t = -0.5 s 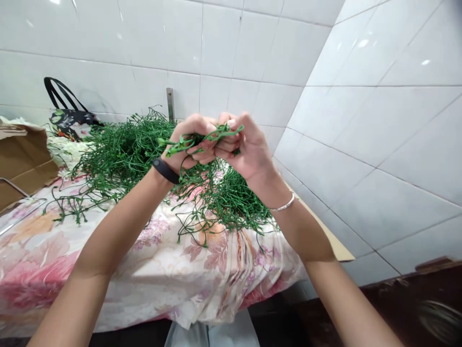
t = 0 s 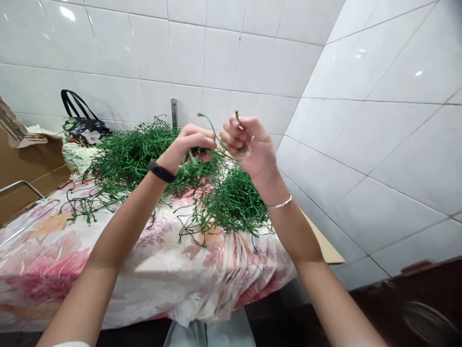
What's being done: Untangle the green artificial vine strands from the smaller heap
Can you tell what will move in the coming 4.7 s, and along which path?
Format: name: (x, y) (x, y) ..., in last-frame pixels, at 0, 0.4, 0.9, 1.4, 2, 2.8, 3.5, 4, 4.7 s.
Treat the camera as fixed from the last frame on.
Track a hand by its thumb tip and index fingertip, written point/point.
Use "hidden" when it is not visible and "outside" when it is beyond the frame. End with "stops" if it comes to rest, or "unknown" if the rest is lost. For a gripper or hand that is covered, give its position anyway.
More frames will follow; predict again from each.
green vine strand bunch: hidden hidden hidden (207, 220) (208, 217) (206, 224) (205, 222) (207, 221) (194, 234)
left hand: (215, 137)/(201, 151) (204, 185)/(197, 184) (199, 192)/(196, 188) (214, 202)/(216, 188) (213, 203)/(213, 198) (214, 211)/(210, 211) (213, 209)/(210, 210) (213, 208)/(213, 203) (214, 223)/(203, 228)
right hand: (238, 110)/(238, 129) (240, 155)/(236, 153) (283, 161)/(275, 160) (235, 197)/(229, 194) (223, 205)/(224, 208) (217, 207)/(220, 208) (219, 207)/(217, 206) (220, 207)/(214, 204) (219, 217)/(222, 227)

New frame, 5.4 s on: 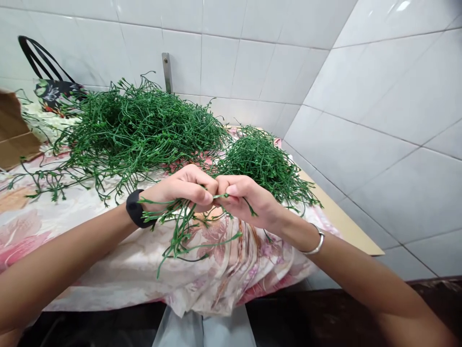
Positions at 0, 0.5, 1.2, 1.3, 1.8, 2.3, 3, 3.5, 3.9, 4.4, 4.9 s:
green vine strand bunch: (184, 220) (183, 218) (151, 239) (156, 225) (151, 199) (117, 150) (115, 135) (124, 143) (133, 151) (132, 153) (115, 136)
short green vine strand: hidden hidden hidden hidden (176, 325) (176, 325) (176, 325) (176, 325) (170, 321) (162, 316) (233, 107)
left hand: (212, 201)/(194, 206) (211, 201)/(194, 209) (187, 218)/(162, 206) (186, 201)/(162, 199) (179, 171)/(160, 180) (124, 112)/(123, 139) (123, 105)/(117, 123) (137, 119)/(127, 128) (148, 131)/(141, 136) (149, 128)/(143, 139) (120, 106)/(119, 120)
right hand: (225, 190)/(234, 200) (227, 188)/(237, 198) (227, 187)/(237, 207) (224, 183)/(223, 201) (222, 179)/(214, 176) (225, 163)/(221, 169) (240, 155)/(234, 152) (219, 242)/(200, 236) outside/(158, 338) outside/(139, 336) (209, 132)/(206, 109)

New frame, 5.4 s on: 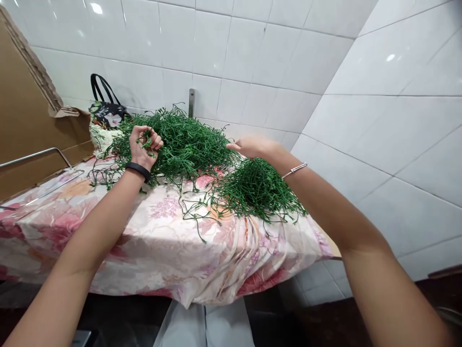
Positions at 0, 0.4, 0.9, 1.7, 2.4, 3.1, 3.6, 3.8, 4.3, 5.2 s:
green vine strand bunch: (147, 143) (143, 143) (149, 142) (155, 145) (110, 100) hidden hidden hidden hidden hidden
tangled green vine strands: hidden hidden hidden hidden (212, 191) (227, 173) (227, 168) (224, 169) (220, 174) (221, 180)
left hand: (146, 126)/(149, 132) (144, 129)/(146, 134) (151, 127)/(154, 134) (157, 129)/(160, 135) (90, 90)/(117, 98) (220, 174)/(225, 163) (218, 170)/(215, 169) (217, 169)/(215, 172) (221, 173)/(219, 172) (221, 177)/(215, 182)
right hand: (225, 145)/(238, 152) (172, 227)/(164, 214) (190, 208)/(187, 190) unknown

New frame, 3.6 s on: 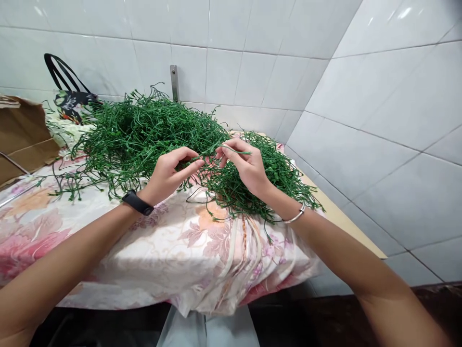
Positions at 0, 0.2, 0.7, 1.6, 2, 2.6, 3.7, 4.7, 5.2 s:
tangled green vine strands: (215, 159) (211, 161) (206, 168) (208, 175) (208, 174) (197, 169) (204, 158) (206, 165) (195, 158)
left hand: (203, 163)/(200, 162) (202, 162)/(201, 166) (206, 167)/(205, 166) (208, 171)/(202, 178) (206, 170)/(201, 177) (197, 150)/(200, 156) (203, 163)/(200, 154) (206, 170)/(205, 164) (196, 156)/(196, 150)
right hand: (224, 148)/(219, 154) (227, 147)/(226, 155) (213, 163)/(206, 165) (211, 168)/(217, 175) (208, 166)/(214, 171) (223, 156)/(230, 155) (226, 143)/(226, 147) (208, 166)/(211, 168) (254, 133)/(250, 144)

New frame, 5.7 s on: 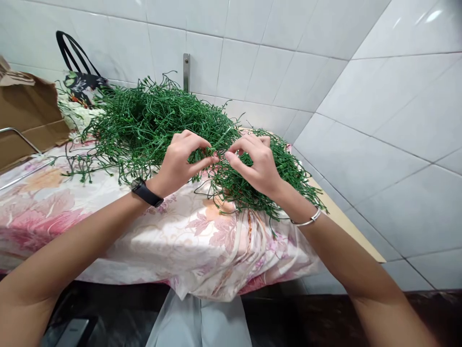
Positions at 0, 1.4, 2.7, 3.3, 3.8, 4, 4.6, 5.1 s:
tangled green vine strands: (215, 155) (218, 162) (215, 163) (215, 163) (217, 163) (215, 165) (213, 183) (213, 192)
left hand: (216, 158)/(210, 152) (221, 164)/(217, 162) (217, 168)/(210, 167) (217, 164)/(212, 165) (215, 162)/(216, 159) (214, 160)/(212, 165) (221, 174)/(206, 181) (218, 184)/(201, 187)
right hand: (227, 154)/(232, 157) (223, 163)/(224, 161) (217, 167)/(219, 164) (219, 164)/(220, 165) (225, 158)/(222, 157) (225, 160)/(216, 157) (224, 172)/(223, 177) (224, 177)/(233, 186)

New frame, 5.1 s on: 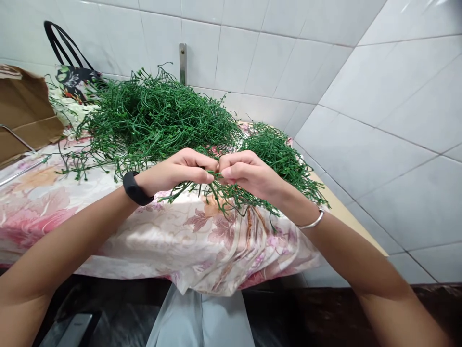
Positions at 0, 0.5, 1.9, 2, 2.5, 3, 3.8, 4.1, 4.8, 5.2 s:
green vine sprig cluster: hidden hidden hidden hidden (222, 166) (221, 162) (218, 165) (219, 166) (212, 188) (207, 192)
left hand: (215, 179)/(198, 183) (213, 174)/(191, 177) (197, 74)/(186, 91) (222, 113)/(208, 115) (224, 148)/(219, 146) (224, 152)/(220, 155) (219, 160)/(213, 161) (220, 160)/(214, 163) (220, 183)/(201, 184) (220, 187)/(198, 186)
right hand: (222, 172)/(232, 181) (223, 172)/(239, 179) (260, 120)/(252, 121) (260, 124)/(253, 124) (251, 127)/(248, 137) (227, 148)/(229, 155) (222, 160)/(221, 160) (225, 159)/(220, 163) (220, 182)/(234, 188) (220, 180)/(243, 188)

